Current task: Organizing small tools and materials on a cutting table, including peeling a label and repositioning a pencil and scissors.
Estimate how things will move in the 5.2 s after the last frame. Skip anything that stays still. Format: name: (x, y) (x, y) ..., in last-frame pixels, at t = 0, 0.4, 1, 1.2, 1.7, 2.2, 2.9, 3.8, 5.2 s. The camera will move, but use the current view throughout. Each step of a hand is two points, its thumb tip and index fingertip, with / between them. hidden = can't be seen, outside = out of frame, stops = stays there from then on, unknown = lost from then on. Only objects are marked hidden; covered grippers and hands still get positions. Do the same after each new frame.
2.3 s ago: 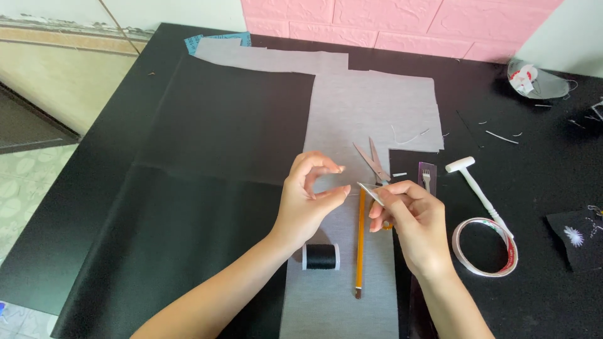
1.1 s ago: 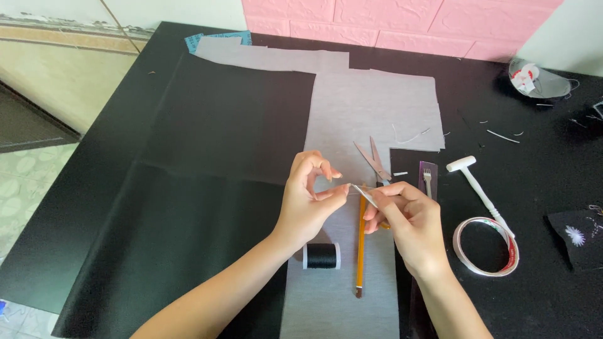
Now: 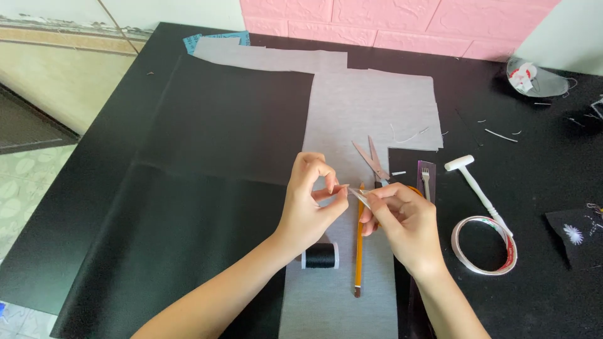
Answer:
small clear plastic piece with white label: (360, 196) (360, 195) (360, 195) (360, 195) (374, 180) (409, 177) (401, 183) (396, 180) (371, 188)
left hand: (345, 191)/(327, 193) (344, 191)/(327, 193) (345, 192)/(326, 196) (345, 192)/(326, 196) (345, 191)/(337, 190) (378, 218)/(381, 193) (379, 226)/(382, 196) (380, 226)/(384, 203) (369, 204)/(377, 178)
right hand: (369, 197)/(363, 201) (372, 196)/(365, 200) (371, 198)/(364, 199) (370, 198)/(364, 201) (388, 186)/(377, 183) (414, 181)/(407, 173) (410, 184)/(401, 177) (399, 186)/(390, 176) (383, 191)/(374, 191)

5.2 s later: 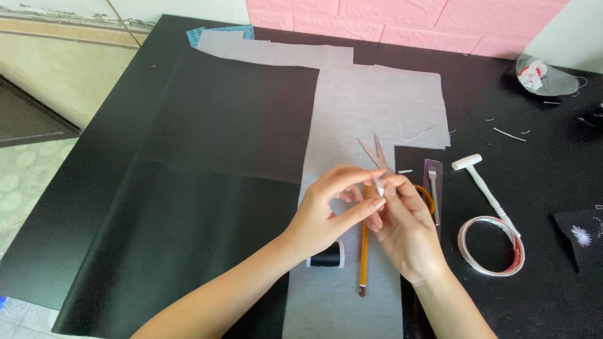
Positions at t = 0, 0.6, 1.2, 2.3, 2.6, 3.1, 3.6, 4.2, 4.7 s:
left hand: (377, 203)/(385, 176) (369, 194)/(363, 194) (369, 189)/(368, 186) (366, 192)/(369, 188) (370, 194)/(370, 192) (372, 197)/(369, 193) (372, 198)/(368, 194) (368, 196)/(370, 190) (372, 192)/(371, 190)
right hand: (390, 190)/(381, 189) (383, 191)/(366, 192) (380, 192)/(370, 192) (375, 198)/(368, 185) (381, 196)/(377, 192) (383, 196)/(378, 193) (384, 196)/(379, 194) (382, 193)/(371, 191) (382, 194)/(379, 192)

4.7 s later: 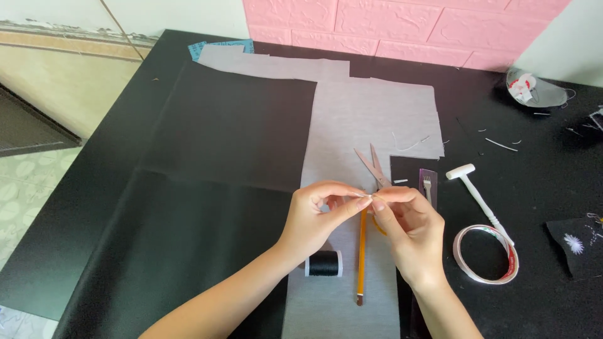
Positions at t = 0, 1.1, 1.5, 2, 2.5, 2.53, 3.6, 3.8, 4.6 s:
yellow pencil: (362, 248) (362, 248) (362, 248) (362, 248) (362, 248) (362, 248) (364, 248) (366, 240) (442, 216)
small clear plastic piece with white label: (367, 197) (366, 197) (360, 191) (347, 185) (341, 171) (341, 171) (336, 169) (337, 169) (357, 186)
left hand: (368, 202)/(367, 199) (361, 195)/(367, 191) (362, 191)/(371, 199) (348, 186)/(353, 186) (339, 176)/(348, 189) (340, 177)/(349, 189) (331, 173)/(337, 187) (332, 173)/(340, 184) (353, 191)/(358, 199)
right hand: (378, 203)/(375, 202) (379, 205)/(373, 195) (371, 206)/(369, 202) (369, 205)/(376, 199) (398, 205)/(411, 186) (398, 206)/(411, 187) (359, 228)/(356, 205) (367, 217)/(357, 205) (436, 178)/(407, 184)

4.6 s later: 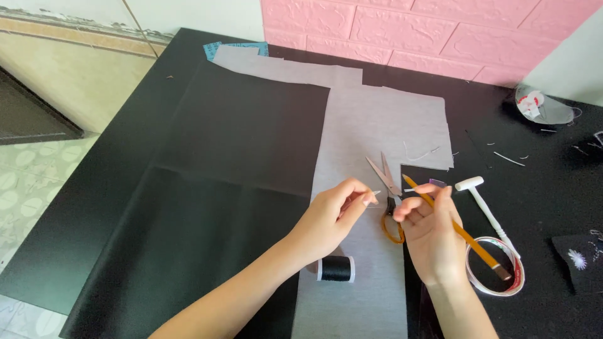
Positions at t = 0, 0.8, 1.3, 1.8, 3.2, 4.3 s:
yellow pencil: (456, 227) (430, 236) (436, 239) (437, 235) (477, 251) (428, 220)
small clear plastic piece with white label: (374, 194) (384, 209) (383, 207) (393, 204) (515, 215) (515, 215)
left hand: (369, 198)/(372, 207) (381, 211)/(384, 223) (382, 213)/(381, 217) (381, 212)/(395, 207) (347, 177)/(347, 183) (354, 186)/(349, 192)
right hand: (449, 189)/(420, 193) (392, 210)/(385, 212) (397, 209)/(388, 205) (404, 205)/(398, 205) (453, 223)/(447, 215) (402, 213)/(416, 211)

